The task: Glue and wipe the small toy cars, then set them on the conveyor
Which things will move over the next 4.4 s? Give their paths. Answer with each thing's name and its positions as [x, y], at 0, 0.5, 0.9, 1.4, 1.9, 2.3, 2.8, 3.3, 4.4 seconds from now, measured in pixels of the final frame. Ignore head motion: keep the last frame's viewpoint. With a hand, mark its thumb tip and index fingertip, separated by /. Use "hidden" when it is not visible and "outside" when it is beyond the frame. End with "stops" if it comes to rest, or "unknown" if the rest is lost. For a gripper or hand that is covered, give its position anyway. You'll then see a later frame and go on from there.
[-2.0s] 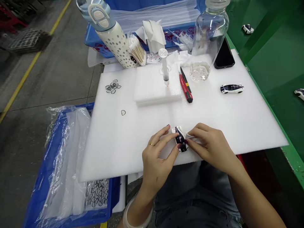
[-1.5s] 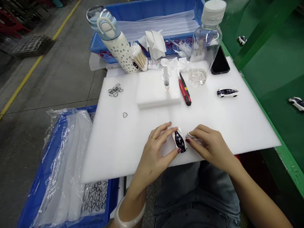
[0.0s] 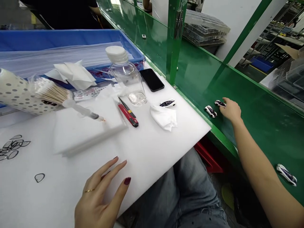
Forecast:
white and black toy car: [220, 103] [120, 175] [116, 181] [119, 177] [119, 174] [122, 172] [123, 171] [135, 172] [134, 164]
clear glue syringe: [83, 111] [83, 111] [85, 107] [95, 153] [117, 153] [116, 155] [119, 158] [74, 99] [87, 105]
left hand: [125, 178]/[125, 165] [128, 181]/[116, 162] [136, 183]/[129, 166] [132, 177]/[127, 161] [129, 173]/[127, 163] [131, 173]/[128, 163] [127, 173]/[127, 164] [138, 179]/[130, 164] [32, 179]/[45, 174]
right hand: [216, 103]/[218, 102] [144, 153]/[132, 156] [85, 115]/[97, 117] [103, 137]/[117, 148] [126, 122]/[132, 158] [122, 128]/[130, 161] [99, 146]/[128, 167] [68, 78]/[77, 115] unknown

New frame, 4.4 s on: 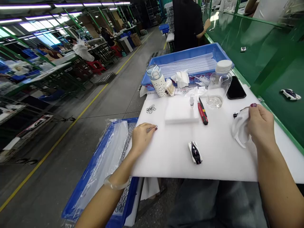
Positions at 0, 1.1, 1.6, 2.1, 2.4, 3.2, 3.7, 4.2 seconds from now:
white wiping tissue: hidden [254, 127] [244, 148] [185, 152] [195, 150] [203, 152] stops
small black ring trim: [156, 127] [167, 136] [188, 152] [178, 153] [180, 154] [188, 154] hidden hidden
left hand: [155, 127]/[157, 128] [161, 136]/[167, 138] [182, 149]/[184, 146] [180, 152]/[182, 150] [181, 154]/[182, 151] [188, 155]/[188, 152] [194, 155]/[193, 147] [191, 154]/[192, 146]

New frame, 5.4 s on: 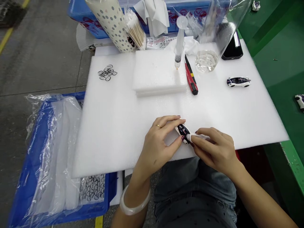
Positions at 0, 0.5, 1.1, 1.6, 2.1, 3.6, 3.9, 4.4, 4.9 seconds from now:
white and black toy car: [184, 133] [184, 132] [184, 133] [187, 135] [186, 134] outside stops
white and black toy car: [256, 6] [256, 6] [256, 6] [256, 6] [256, 6] outside [172, 139] [183, 142] [187, 134]
white wiping tissue: [192, 137] [186, 139] [192, 135] [228, 112] stops
clear glue syringe: [180, 43] [180, 43] [180, 43] [180, 43] [180, 43] [180, 43] [180, 43] [197, 39] [256, 110]
left hand: [180, 134]/[186, 121] [179, 140]/[187, 121] [183, 133]/[187, 123] [183, 136]/[187, 122] [182, 134]/[187, 123] [180, 137]/[182, 124] [172, 144]/[175, 125] [182, 151]/[188, 130] [194, 137]/[188, 124]
right hand: [196, 141]/[192, 139] [190, 143]/[185, 140] [196, 140]/[192, 136] [205, 132]/[199, 126] [196, 140]/[191, 135] outside [182, 128]/[174, 127] [183, 55]/[180, 66] unknown

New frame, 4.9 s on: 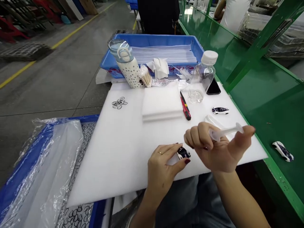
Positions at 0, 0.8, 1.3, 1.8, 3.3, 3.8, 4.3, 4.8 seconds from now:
white wiping tissue: [212, 122] [212, 122] [212, 122] [212, 122] [225, 130] [228, 136] [226, 137] [228, 71]
clear glue syringe: [218, 135] [208, 140] [209, 141] [205, 145] [183, 95] stops
left hand: [189, 155]/[184, 145] [187, 153]/[183, 149] [186, 153]/[185, 148] [188, 153]/[184, 148] [120, 104]/[117, 104] [120, 113]/[117, 113] [119, 122]/[120, 125] [175, 151]/[173, 148]
right hand: [249, 118]/[210, 144] [227, 129]/[209, 150] [228, 129]/[208, 153] [222, 137]/[207, 162] [242, 112]/[235, 118] [239, 113]/[237, 119] [233, 114]/[232, 123] [223, 69]/[224, 68]

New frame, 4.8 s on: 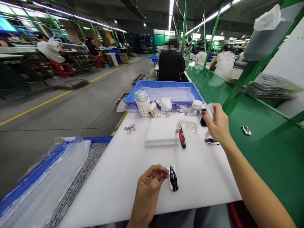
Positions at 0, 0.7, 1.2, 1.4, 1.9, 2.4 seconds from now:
white wiping tissue: [209, 114] [228, 127] [225, 129] [224, 130] [195, 105] [178, 156]
clear bottle with white cap: [194, 117] [228, 114] [228, 116] [229, 117] [190, 119] [190, 115]
right hand: [203, 115]/[205, 113] [235, 122]/[236, 122] unknown

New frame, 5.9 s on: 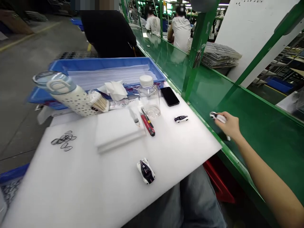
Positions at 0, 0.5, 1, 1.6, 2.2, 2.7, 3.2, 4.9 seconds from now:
white and black toy car: [218, 117] [181, 125] stops
white wiping tissue: [225, 127] [211, 132] [190, 151] [152, 185] [143, 178] [162, 167] hidden [161, 156]
small black ring trim: hidden [113, 180] [117, 181] [137, 189] [125, 196] [126, 196] hidden hidden
bunch of black ring trims: hidden [97, 175] [91, 178] stops
right hand: [215, 121]/[215, 118] [200, 124]/[199, 120] unknown

